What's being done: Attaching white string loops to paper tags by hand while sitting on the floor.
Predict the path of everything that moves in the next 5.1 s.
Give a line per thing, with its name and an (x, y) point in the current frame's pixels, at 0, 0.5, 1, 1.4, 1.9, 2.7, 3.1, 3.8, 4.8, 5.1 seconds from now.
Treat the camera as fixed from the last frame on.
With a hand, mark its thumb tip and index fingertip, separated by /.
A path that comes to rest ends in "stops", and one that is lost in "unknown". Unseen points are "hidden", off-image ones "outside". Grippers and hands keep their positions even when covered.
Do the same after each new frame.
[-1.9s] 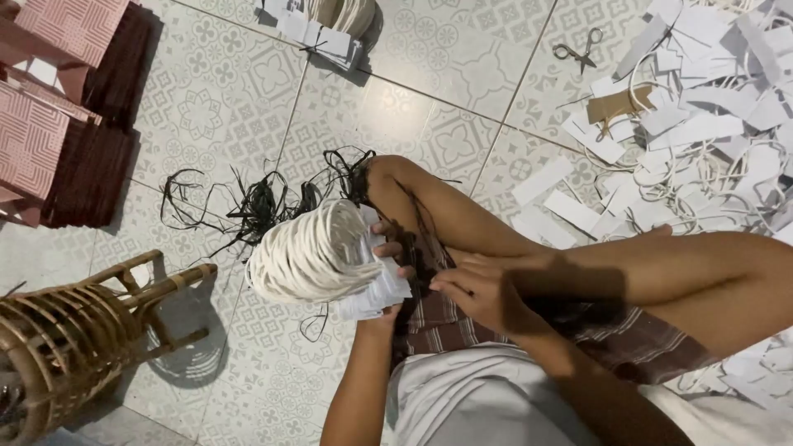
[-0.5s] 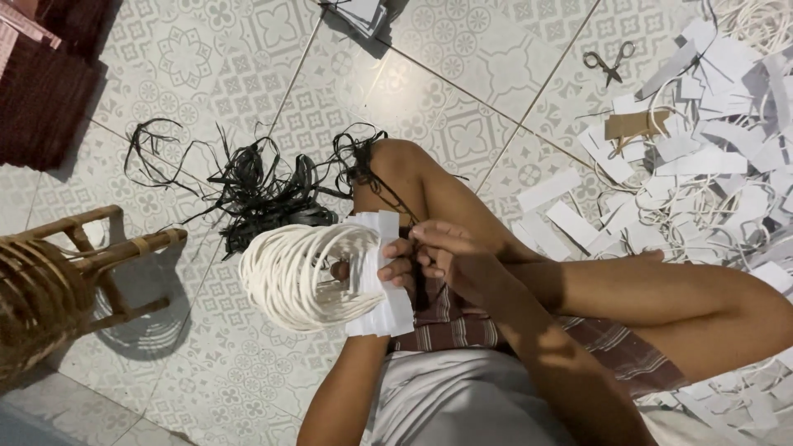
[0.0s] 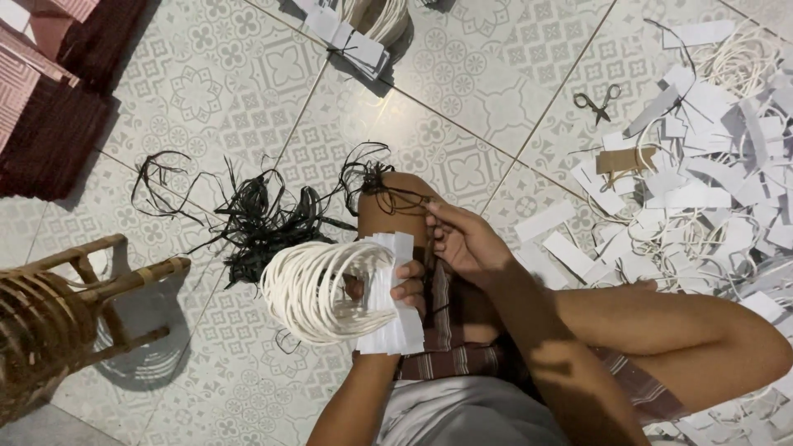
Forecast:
bundle of white string loops with paper tags: (344, 292) (368, 294) (391, 218) (332, 191) (151, 165) (323, 92) (166, 106) (325, 106) (470, 104) (497, 91)
small tangle of black string: (373, 177) (427, 149) (484, 178) (464, 154) (405, 141) (424, 117) (337, 154) (353, 174) (353, 136) (357, 144)
left hand: (356, 288)/(396, 268) (375, 281)/(414, 261) (331, 252)/(364, 233) (303, 227)/(333, 211) (236, 209)/(262, 195) (315, 129)/(338, 118) (224, 129)/(248, 119) (306, 124)/(318, 115) (438, 106)/(445, 103) (471, 91)/(473, 93)
right hand: (431, 203)/(428, 208) (452, 160)/(459, 156) (522, 157)/(530, 154) (526, 134)/(529, 132) (458, 86)/(480, 62) (421, 183)/(415, 173) (524, 134)/(517, 123) (534, 116)/(531, 114) (535, 111)/(537, 113) (544, 115)/(538, 113)

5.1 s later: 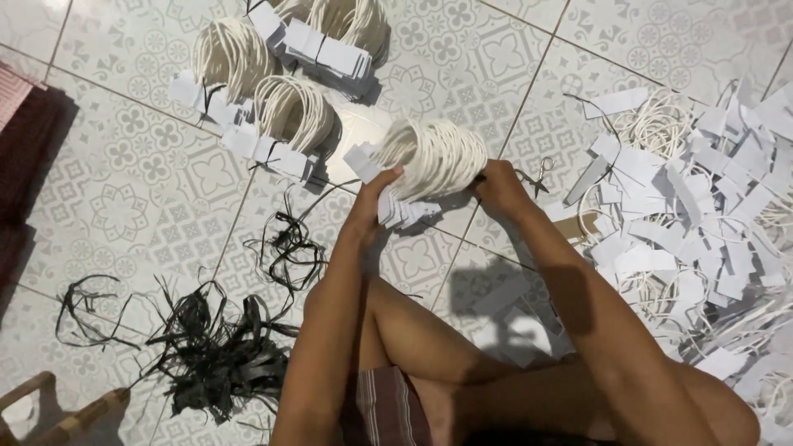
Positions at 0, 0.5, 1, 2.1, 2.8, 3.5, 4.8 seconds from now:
bundle of white string loops with paper tags: (421, 167) (433, 195) (436, 192) (430, 170) (428, 170) (435, 178) (434, 173)
small tangle of black string: (290, 243) (285, 246) (284, 238) (297, 226) (303, 225) (328, 219) (332, 212)
left hand: (396, 173)/(400, 168) (430, 196)/(418, 178) (443, 185)/(418, 157) (437, 179)/(416, 146) (435, 179)/(414, 148) (446, 178)/(417, 152) (438, 174)/(414, 146)
right hand: (470, 182)/(464, 180) (468, 180)/(475, 183) (490, 152)/(481, 149) (465, 179)/(463, 186) (469, 180)/(465, 180) (450, 191)/(433, 186) (457, 203)/(416, 196)

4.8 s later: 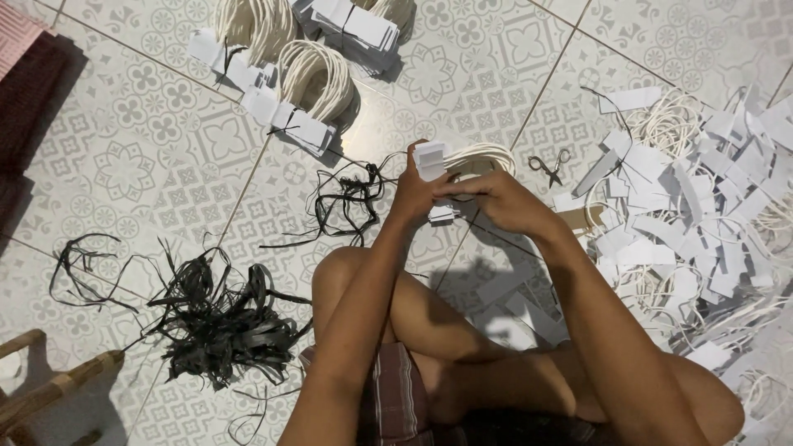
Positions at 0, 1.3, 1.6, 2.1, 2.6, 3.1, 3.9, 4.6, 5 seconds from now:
small tangle of black string: (349, 198) (330, 198) (319, 211) (294, 195) (301, 187) (299, 181) (324, 174) (336, 167) (344, 168)
left hand: (455, 172)/(432, 142) (385, 192)/(381, 189) (338, 181)/(333, 182) (387, 170)/(395, 178) (354, 147)/(383, 152) (372, 151)/(361, 134) (376, 159)/(370, 153) (378, 176)/(364, 154) (383, 173)/(370, 153)
right hand: (475, 201)/(435, 190) (488, 125)/(470, 156) (476, 138)/(470, 151) (459, 150)/(456, 147) (464, 150)/(457, 146) (465, 152)/(459, 147) (492, 149)/(480, 145) (447, 155)/(451, 150) (414, 172)/(411, 166)

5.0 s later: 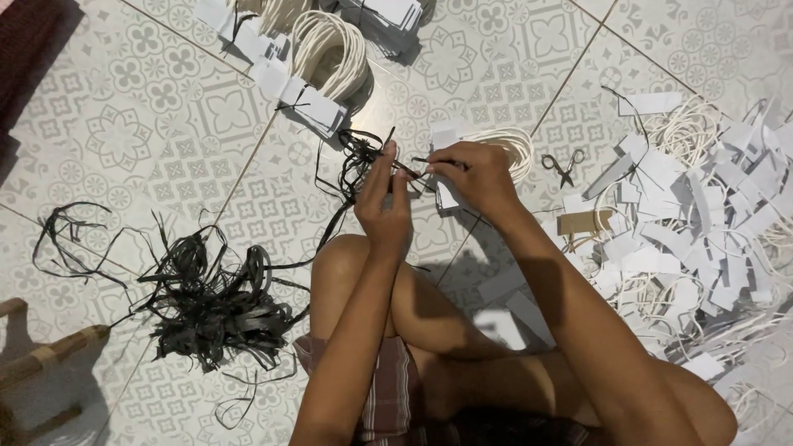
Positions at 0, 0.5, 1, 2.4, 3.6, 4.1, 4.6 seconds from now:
small tangle of black string: (359, 159) (355, 152) (365, 156) (415, 207) (399, 177) (392, 170) (371, 156)
left hand: (401, 167)/(392, 145) (404, 160)/(398, 142) (412, 161)/(411, 154) (413, 157)/(415, 162) (453, 213)/(461, 197) (429, 180)/(433, 163) (425, 173)/(396, 128)
right hand: (433, 169)/(430, 162) (435, 181)/(434, 178) (462, 179)/(470, 177) (464, 167)/(469, 164) (469, 151)/(471, 142) stops

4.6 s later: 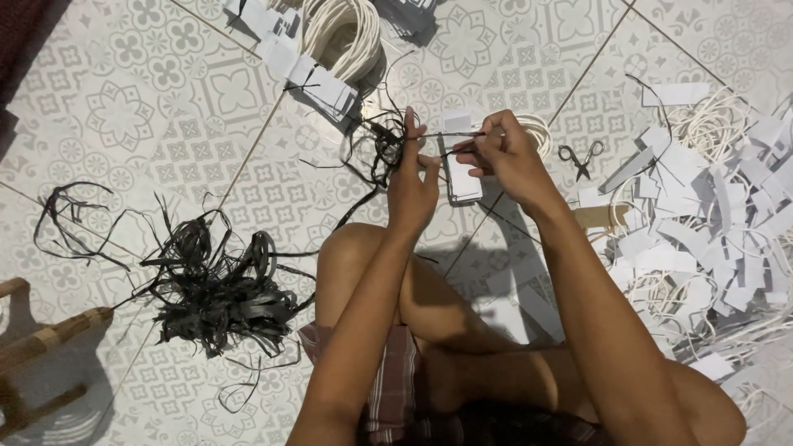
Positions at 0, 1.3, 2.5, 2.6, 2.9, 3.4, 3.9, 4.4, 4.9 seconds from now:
small tangle of black string: (382, 141) (401, 133) (407, 142) (408, 142) (408, 144) (404, 144) (403, 147) (398, 149) (402, 144)
left hand: (437, 161)/(408, 114) (442, 180)/(419, 147) (462, 184)/(464, 152) (464, 186)/(460, 152) (462, 174)/(458, 154) (460, 157)/(464, 154) (459, 160)/(460, 154) (460, 160)/(462, 151) (464, 151)/(462, 148)
right hand: (481, 137)/(482, 131) (497, 119)/(500, 121) (466, 133)/(470, 128) (467, 135)/(469, 130) (466, 136)/(469, 129) (450, 204)/(468, 188) (461, 191)/(474, 183) (450, 212)/(452, 219) (468, 201)/(446, 198)

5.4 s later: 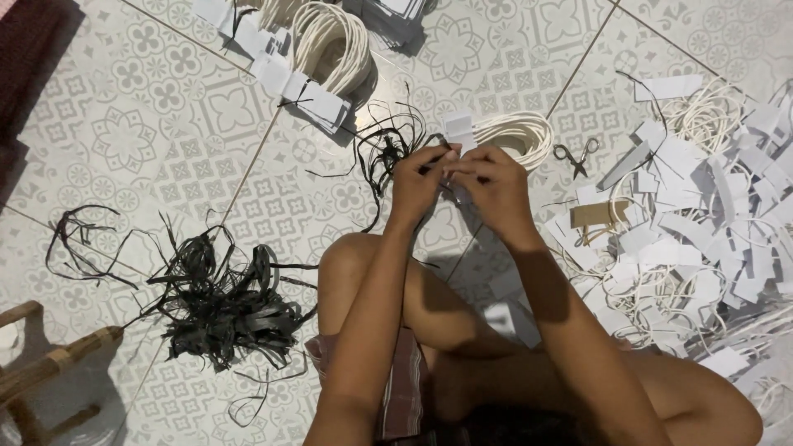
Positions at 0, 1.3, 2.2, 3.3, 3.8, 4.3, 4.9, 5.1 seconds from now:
small tangle of black string: (390, 146) (387, 148) (389, 151) (387, 151) (386, 153) (384, 150) (374, 153) (370, 154)
left hand: (454, 154)/(456, 150) (455, 163)/(445, 165) (456, 164)/(448, 165) (441, 153)/(440, 155) (436, 154)/(434, 152) (429, 152)/(416, 151) (447, 165)/(448, 154) (441, 161)/(445, 157)
right hand: (455, 175)/(450, 168) (457, 167)/(449, 149) (458, 165)/(464, 150) (465, 171)/(464, 169) (483, 157)/(488, 157) (486, 159)/(490, 158) (473, 161)/(464, 153) (476, 171)/(471, 161)

